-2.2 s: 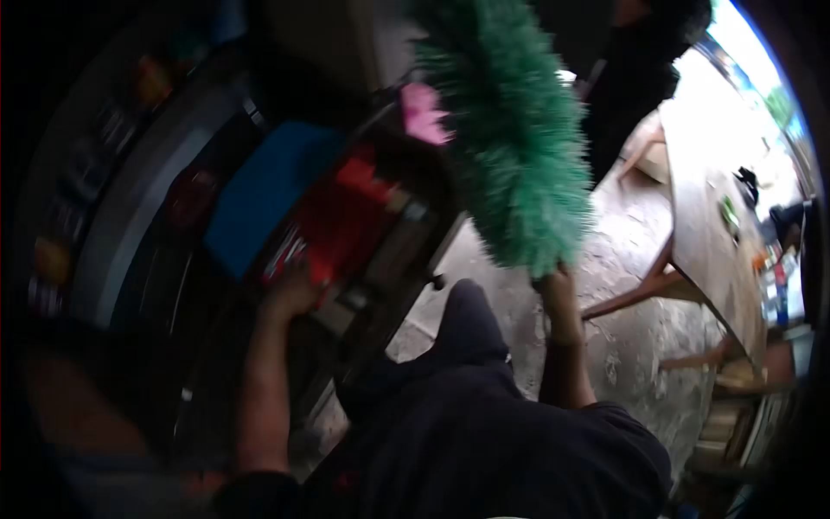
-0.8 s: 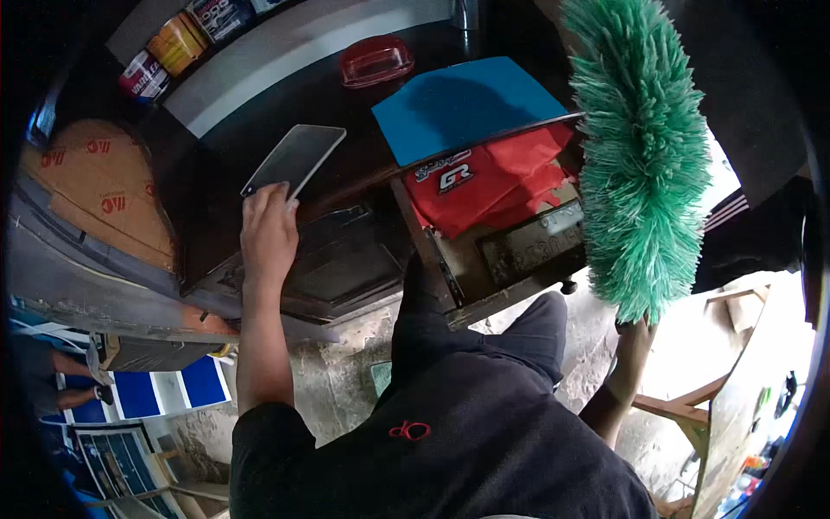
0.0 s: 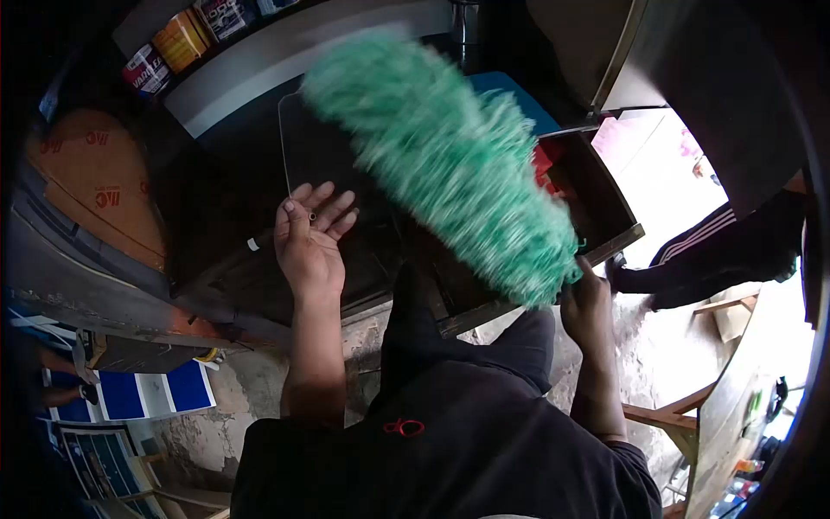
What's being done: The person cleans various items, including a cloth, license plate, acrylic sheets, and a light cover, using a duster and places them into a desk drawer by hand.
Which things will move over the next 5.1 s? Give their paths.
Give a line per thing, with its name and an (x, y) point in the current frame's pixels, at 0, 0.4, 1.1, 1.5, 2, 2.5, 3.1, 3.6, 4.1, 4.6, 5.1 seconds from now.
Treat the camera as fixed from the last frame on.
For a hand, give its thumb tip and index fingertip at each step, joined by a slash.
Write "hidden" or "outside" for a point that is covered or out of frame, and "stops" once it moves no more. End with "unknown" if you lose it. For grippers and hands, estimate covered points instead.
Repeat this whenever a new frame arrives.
green fluffy duster: (447, 169) (459, 182) (332, 257) (312, 308) (330, 302) (380, 228) (631, 198) (669, 241) (666, 256) (667, 260) (669, 252)
clear acrylic sheet: (318, 156) (260, 212) (258, 327) (262, 188) (265, 187) (245, 261) (452, 207) (516, 229) (528, 183) (516, 178) (525, 167)
left hand: (289, 202)/(306, 184) (315, 214)/(334, 196) (321, 199)/(348, 172) (323, 209)/(360, 192) (330, 206)/(371, 202) (321, 194)/(365, 177) (356, 221)/(373, 247) (459, 223)/(467, 239) (506, 168)/(512, 174) (498, 164)/(502, 162) (530, 185)/(524, 172)
right hand: (567, 278)/(567, 265) (533, 328)/(536, 295) (492, 349)/(485, 324) (494, 349)/(487, 332) (490, 353)/(485, 327) (496, 339)/(489, 316) (604, 306)/(609, 291) (636, 324)/(636, 321) (631, 343)/(624, 339) (634, 340)/(636, 333) (634, 341)/(633, 334)

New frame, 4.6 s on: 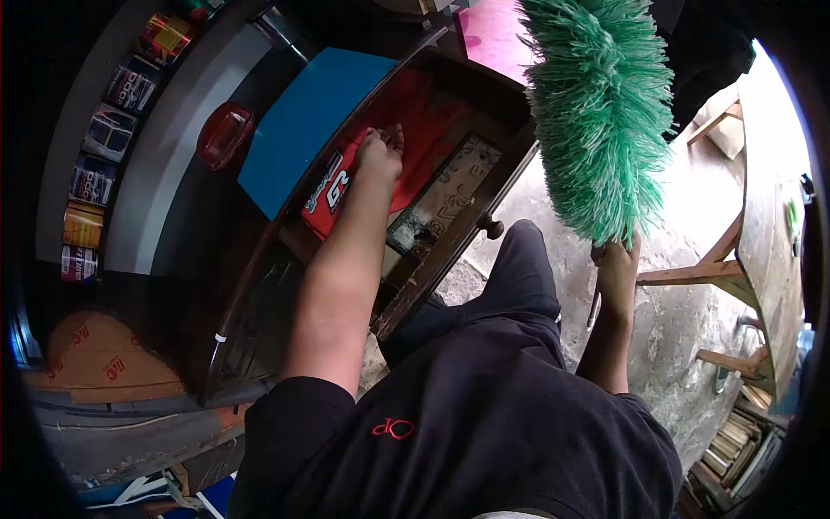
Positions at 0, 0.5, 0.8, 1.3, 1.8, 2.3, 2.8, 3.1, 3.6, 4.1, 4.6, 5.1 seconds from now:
green fluffy duster: (600, 119) (597, 108) (595, 90) (579, 67) (520, 83) (366, 124) (343, 77) (346, 61) outside (262, 315) (315, 111) (465, 28)
clear acrylic sheet: (399, 130) (389, 119) (372, 124) hidden hidden hidden hidden hidden hidden hidden hidden hidden
blue-backed mirror sheet: (306, 126) (306, 126) (306, 126) (306, 126) (310, 117) (211, 161) (227, 167) (251, 172) (215, 205) (191, 228) (197, 250) (213, 216)
left hand: (370, 131)/(374, 127) (400, 136)/(391, 125) (393, 149)/(387, 133) (413, 150)/(405, 129) (306, 189)/(278, 158) (166, 188)/(180, 182) (195, 246)/(204, 234) (215, 270)/(229, 248) (217, 282)/(226, 272) (247, 266)/(260, 235) (239, 278)/(270, 301) (263, 284)/(294, 310)
right hand: (609, 230)/(608, 221) (609, 232)/(603, 224) (616, 226)/(612, 215) (614, 227)/(616, 210) (578, 219)/(578, 199) (531, 242)/(525, 212) (504, 197)/(488, 169) (515, 170)/(508, 154) (521, 205)/(523, 158) (426, 287)/(413, 272) (463, 204)/(454, 182) (562, 169)/(562, 151)

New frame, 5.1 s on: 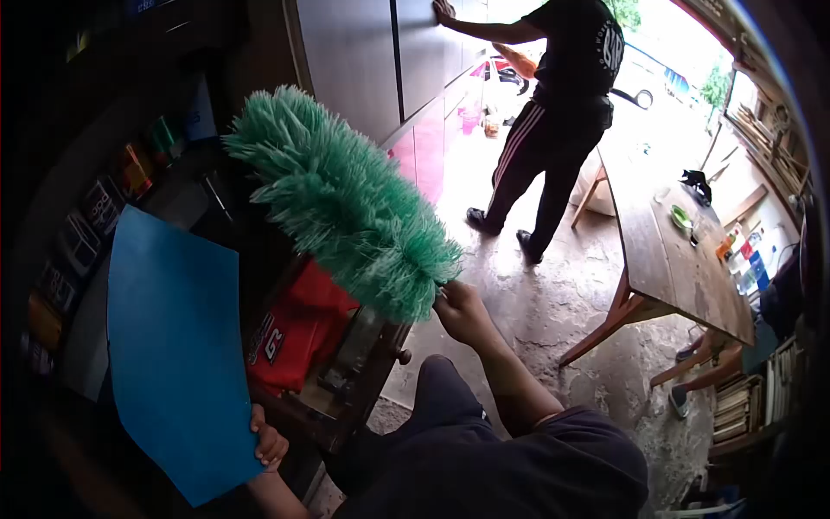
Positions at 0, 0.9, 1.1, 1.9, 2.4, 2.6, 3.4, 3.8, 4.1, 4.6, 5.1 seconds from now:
green fluffy duster: (350, 208) (453, 214) (460, 217) (454, 224) (438, 238) (438, 237) (443, 232) (401, 250) (400, 260) (291, 310) (326, 258)
blue-backed mirror sheet: (179, 348) (315, 296) (336, 317) (301, 309) (294, 302) (298, 301) (293, 319) stops
red plastic light cover: (175, 292) (175, 292) (175, 292) (175, 292) (175, 292) (175, 292) (175, 292) (178, 286) (178, 281) (193, 343) (204, 344)
left hand: (223, 407)/(252, 425) (280, 386)/(271, 372) (309, 386)/(307, 365) (295, 348)/(293, 323) (291, 331)/(289, 307) (292, 331)/(290, 308) (257, 316)/(252, 305) (183, 293)/(151, 273) (182, 280)/(158, 276) (170, 333)/(191, 307) (201, 355)/(181, 346)
right hand: (430, 294)/(428, 281) (487, 301)/(481, 296) (490, 301)/(484, 298) (488, 303)/(483, 300) (481, 310)/(475, 310) (482, 310)/(476, 310) (489, 310)/(485, 311) (472, 323)/(465, 318) (481, 326)/(474, 321) (404, 322)/(403, 318) (457, 273)/(452, 260)

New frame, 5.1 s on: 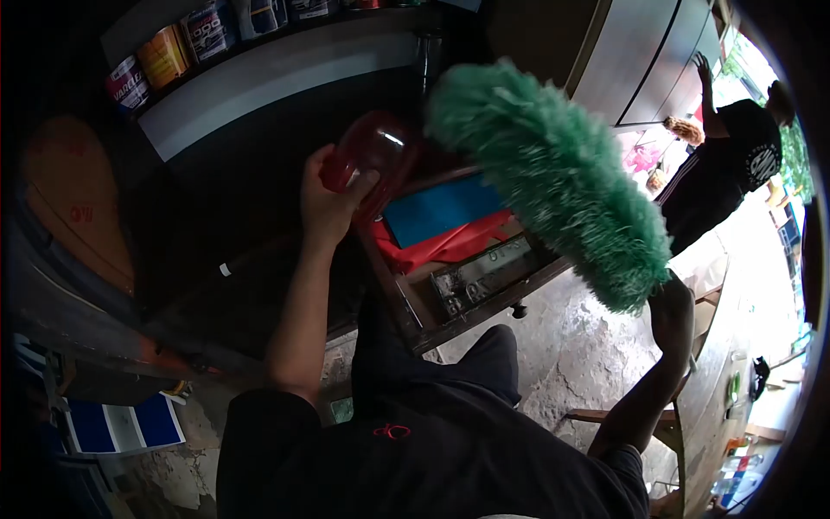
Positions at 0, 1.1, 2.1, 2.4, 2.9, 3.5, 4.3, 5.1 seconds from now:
green fluffy duster: (558, 182) (571, 161) (408, 253) (449, 209) (665, 232) (661, 241) (693, 215) (674, 229)
red plastic light cover: (372, 162) (321, 175) (313, 164) (310, 161) (438, 202) (500, 237) (530, 232) (530, 232)
left hand: (372, 169)/(342, 148) (286, 209)/(332, 161) (325, 190)/(363, 168) (338, 189)/(344, 175) (443, 225)/(399, 177) (504, 249)/(491, 206) (519, 265)/(611, 245) (417, 370)/(415, 307)
right hand: (652, 280)/(651, 267) (619, 292)/(618, 275) (516, 341)/(514, 321) (524, 338)/(522, 325) (588, 330)/(607, 314) (596, 349)/(600, 337) (602, 349)/(607, 340) (605, 345)/(610, 339)

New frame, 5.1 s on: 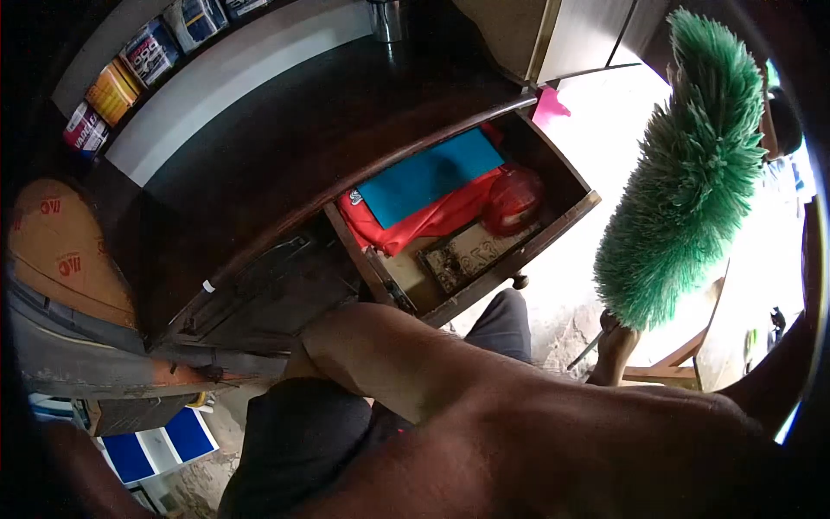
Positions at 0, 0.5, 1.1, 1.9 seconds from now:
green fluffy duster: (683, 182) (684, 179) (672, 194) (614, 199)
left hand: (367, 407)/(329, 363) (357, 405)/(399, 376) (383, 423)/(549, 434) (132, 476)/(113, 461)
right hand: (616, 313)/(620, 307) (603, 316)/(613, 304) (587, 312)/(595, 298) (538, 302)/(541, 282)

